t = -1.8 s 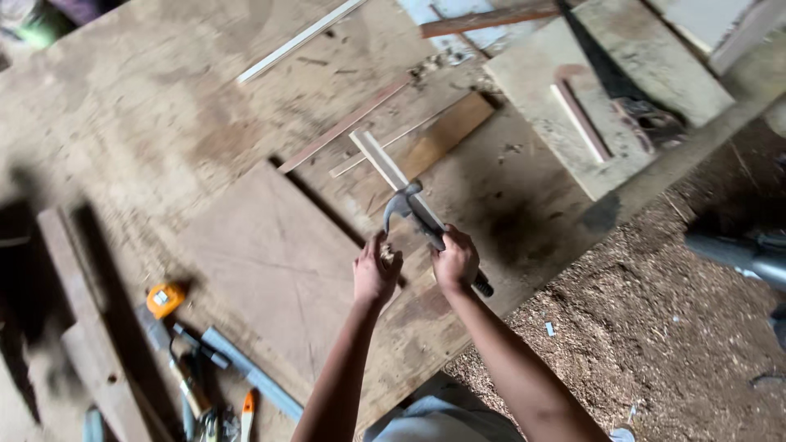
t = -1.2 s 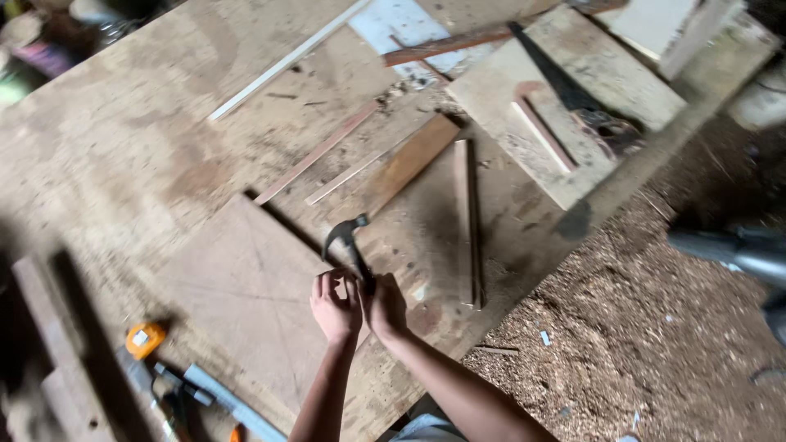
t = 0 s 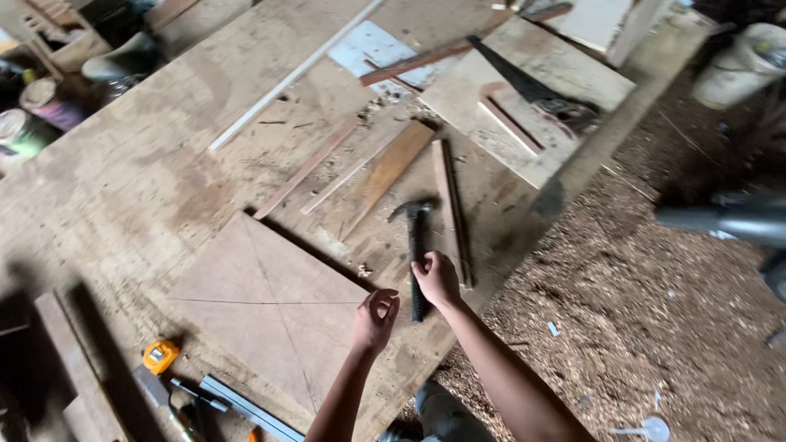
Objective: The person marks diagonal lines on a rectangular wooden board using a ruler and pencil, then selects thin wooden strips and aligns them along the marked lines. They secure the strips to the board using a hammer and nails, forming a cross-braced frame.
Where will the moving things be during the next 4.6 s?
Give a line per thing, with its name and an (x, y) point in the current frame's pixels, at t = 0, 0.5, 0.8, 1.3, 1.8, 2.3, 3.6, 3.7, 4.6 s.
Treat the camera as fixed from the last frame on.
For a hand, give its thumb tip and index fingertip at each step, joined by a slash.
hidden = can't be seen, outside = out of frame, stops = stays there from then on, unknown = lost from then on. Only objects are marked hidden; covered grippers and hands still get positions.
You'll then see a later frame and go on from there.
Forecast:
long dark brown wooden stick: (461, 47) (461, 47) (461, 47) (461, 47) (461, 47) (461, 47) (479, 45) (481, 42) (483, 27)
left hand: (397, 300)/(394, 292) (476, 287)/(475, 279) (530, 243)/(526, 240) (601, 159)/(599, 157) (607, 100)/(607, 99) (576, 60)/(569, 61) (575, 65)/(564, 64) (575, 63)/(566, 62) (555, 47)/(549, 55)
right hand: (412, 264)/(426, 262) (493, 286)/(492, 284) (547, 244)/(543, 248) (605, 165)/(599, 167) (603, 124)/(599, 129) (565, 64)/(563, 60) (553, 44)/(545, 34) (553, 41)/(546, 30) (558, 32)/(554, 26)

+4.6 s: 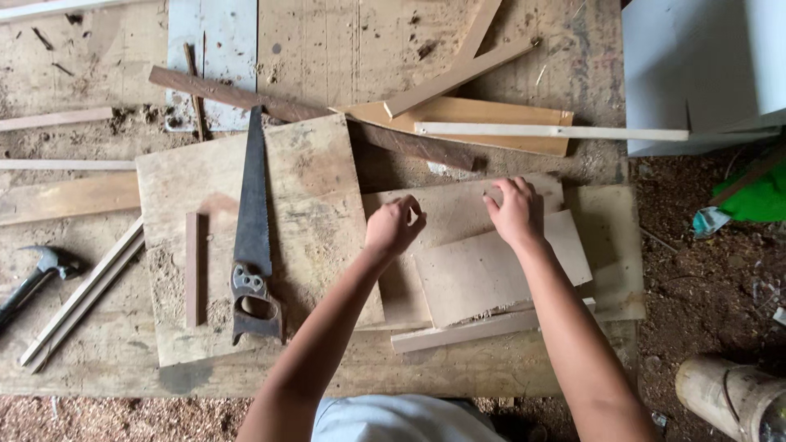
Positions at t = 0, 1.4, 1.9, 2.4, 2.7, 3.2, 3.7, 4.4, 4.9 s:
light brown wooden slat: (459, 76) (471, 82) (417, 107) (441, 146) (448, 169) (474, 189) (473, 236) stops
small pale plywood panel: (497, 270) (497, 270) (497, 270) (497, 270) (497, 270) (538, 294) (561, 236) (516, 259) (553, 289)
wooden batten with one white face: (491, 327) (491, 327) (491, 327) (491, 327) (491, 327) (491, 327) (491, 327) (491, 327) (502, 339)
left hand: (424, 217)/(414, 217) (411, 211)/(404, 213) (394, 196)/(413, 199) (415, 227)/(414, 211) (421, 235)/(414, 217) (434, 238)/(414, 214) (523, 280)/(528, 234) (510, 296)/(523, 267) (548, 322)/(534, 310)
right hand: (488, 200)/(497, 189) (447, 110)/(426, 96) (410, 207)/(400, 188) (492, 237)/(503, 223) (575, 297)/(593, 295) (599, 294)/(613, 290) (598, 210)/(612, 213) (570, 329)/(580, 318) (586, 316)/(606, 296)

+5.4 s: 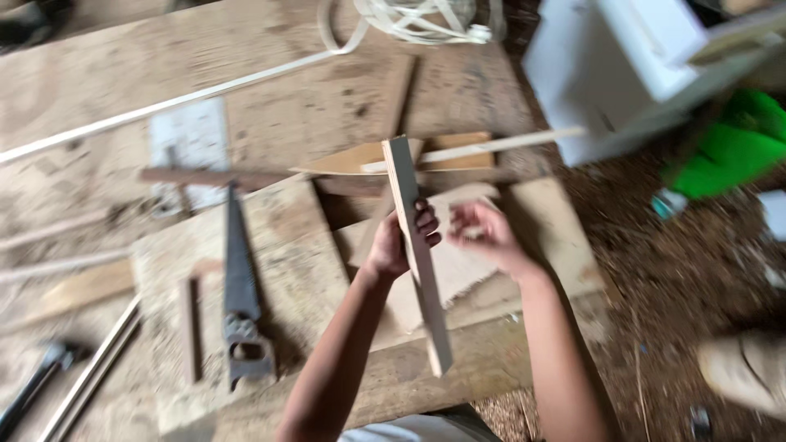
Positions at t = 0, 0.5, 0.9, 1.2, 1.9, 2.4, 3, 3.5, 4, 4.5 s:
thin wooden strip: (101, 374) (101, 374) (101, 374) (101, 374) (101, 374) (101, 374) (101, 374) (101, 374) (119, 363) (15, 381)
wooden batten with one white face: (416, 252) (323, 284) (241, 328) (242, 331) (361, 273) (358, 290) (358, 290) (358, 290) hidden hidden
left hand: (412, 204)/(418, 211) (301, 233)/(316, 225) (254, 302)/(263, 289) (263, 299)/(270, 287) (214, 340)/(231, 334) (137, 402)/(99, 352) (92, 401)/(75, 350) (76, 430)/(79, 417) outside/(0, 436) outside
right hand: (450, 243)/(450, 214) (370, 304)/(369, 285) (296, 325)/(305, 303) (293, 332)/(302, 311) (368, 255)/(386, 240) (145, 315)/(139, 305) (109, 340)/(99, 341) (122, 414)/(122, 402) (121, 382)/(104, 377) (2, 371)/outside

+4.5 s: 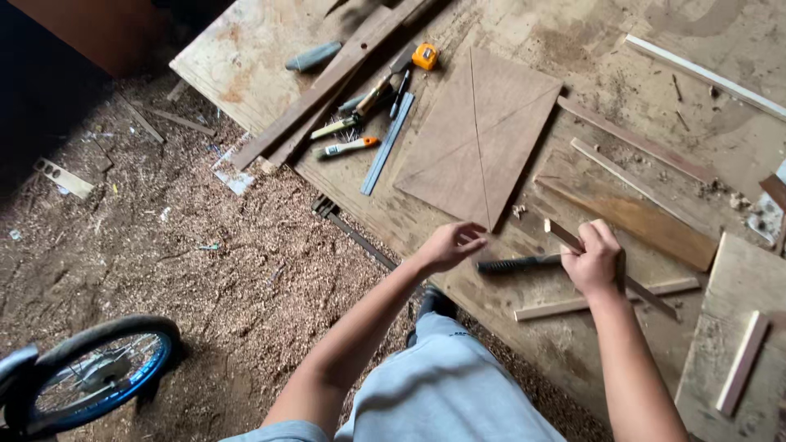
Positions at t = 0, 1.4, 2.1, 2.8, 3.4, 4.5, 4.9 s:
thin wooden strip: (610, 270) (462, 163) (484, 197) (450, 118) (437, 2) (470, 98) (466, 146)
left hand: (485, 240)/(484, 230) (454, 138)/(461, 139) (454, 102)/(456, 99) (470, 61)/(478, 70) outside (464, 54)/(470, 57) (444, 92)/(450, 103)
right hand: (576, 238)/(582, 240) (468, 154)/(459, 174) (469, 147)/(470, 156) (491, 85)/(468, 94) (431, 183)/(440, 186) (469, 163)/(473, 166) (457, 187)/(459, 192)

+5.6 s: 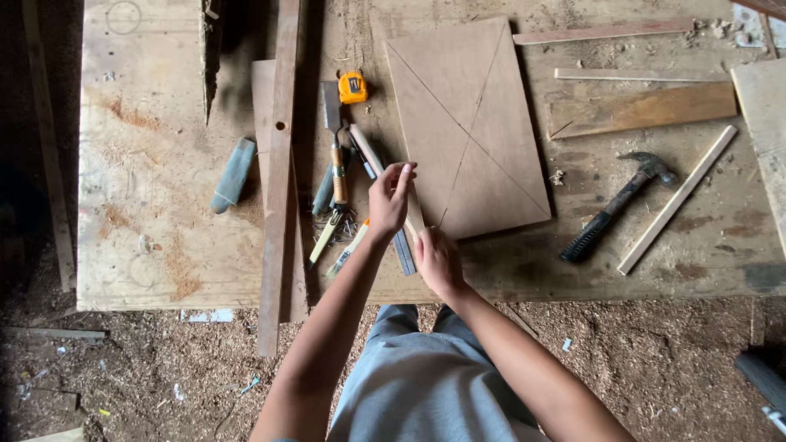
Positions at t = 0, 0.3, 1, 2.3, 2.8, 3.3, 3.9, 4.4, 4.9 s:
thin wooden strip: (411, 209) (486, 121) (498, 172) (480, 220) (483, 227) (448, 187) (326, 168) (339, 160) (484, 158)
left hand: (413, 169)/(417, 167) (411, 179)/(414, 174) (479, 213)/(469, 165) (481, 255)/(469, 223) (481, 261)/(468, 227) (450, 223)/(440, 202) (351, 182)/(329, 157) (365, 173)/(348, 148) (493, 185)/(480, 152)
right hand: (423, 238)/(428, 240) (464, 200)/(470, 205) (448, 219)/(462, 226) (447, 232)/(452, 228) (445, 233)/(447, 222) (441, 233)/(448, 226) (348, 220)/(355, 208) (397, 229)/(399, 225) (500, 219)/(488, 215)

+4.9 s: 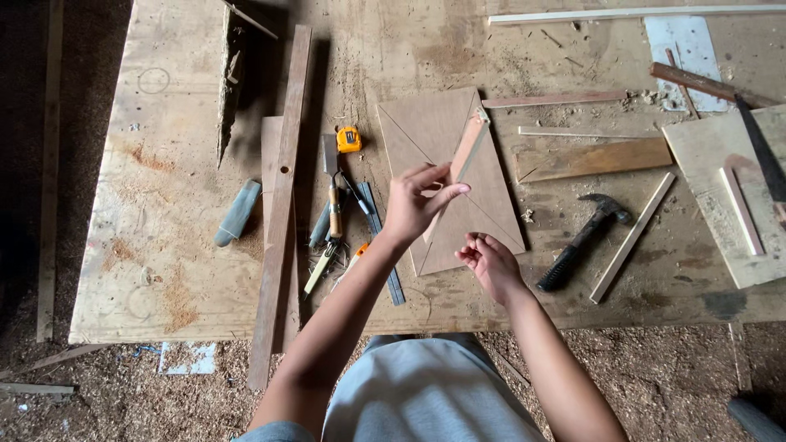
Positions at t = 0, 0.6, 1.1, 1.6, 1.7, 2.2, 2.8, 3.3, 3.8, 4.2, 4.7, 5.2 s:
thin wooden strip: (457, 169) (450, 185) (454, 173) (429, 208) (423, 205) (434, 206) (485, 192) (488, 177) (506, 143) (438, 131) (429, 149) (450, 184)
rectangular board marked with an X: (450, 179) (450, 179) (450, 179) (450, 179) (450, 179) (445, 172) (454, 167) (452, 167) (466, 156) (448, 121) (443, 116) (483, 122)
left hand: (465, 190)/(454, 166) (458, 197)/(450, 177) (422, 185)/(416, 184) (415, 218)/(398, 216) (413, 215)/(401, 216) (409, 222)/(401, 237) (431, 215)/(397, 214) (440, 215)/(402, 211) (438, 204)/(413, 200) (459, 207)/(423, 167) (468, 206)/(457, 157) (481, 222)/(463, 176)
right hand: (479, 240)/(468, 237) (485, 209)/(479, 209) (474, 191)/(470, 197) (449, 214)/(451, 218) (448, 215)/(449, 219) (449, 211)/(447, 219) (505, 199)/(507, 204) (508, 202)/(506, 207) (535, 177)/(528, 183) (479, 158)/(473, 162) (472, 146)/(471, 154) (482, 170)/(483, 175)

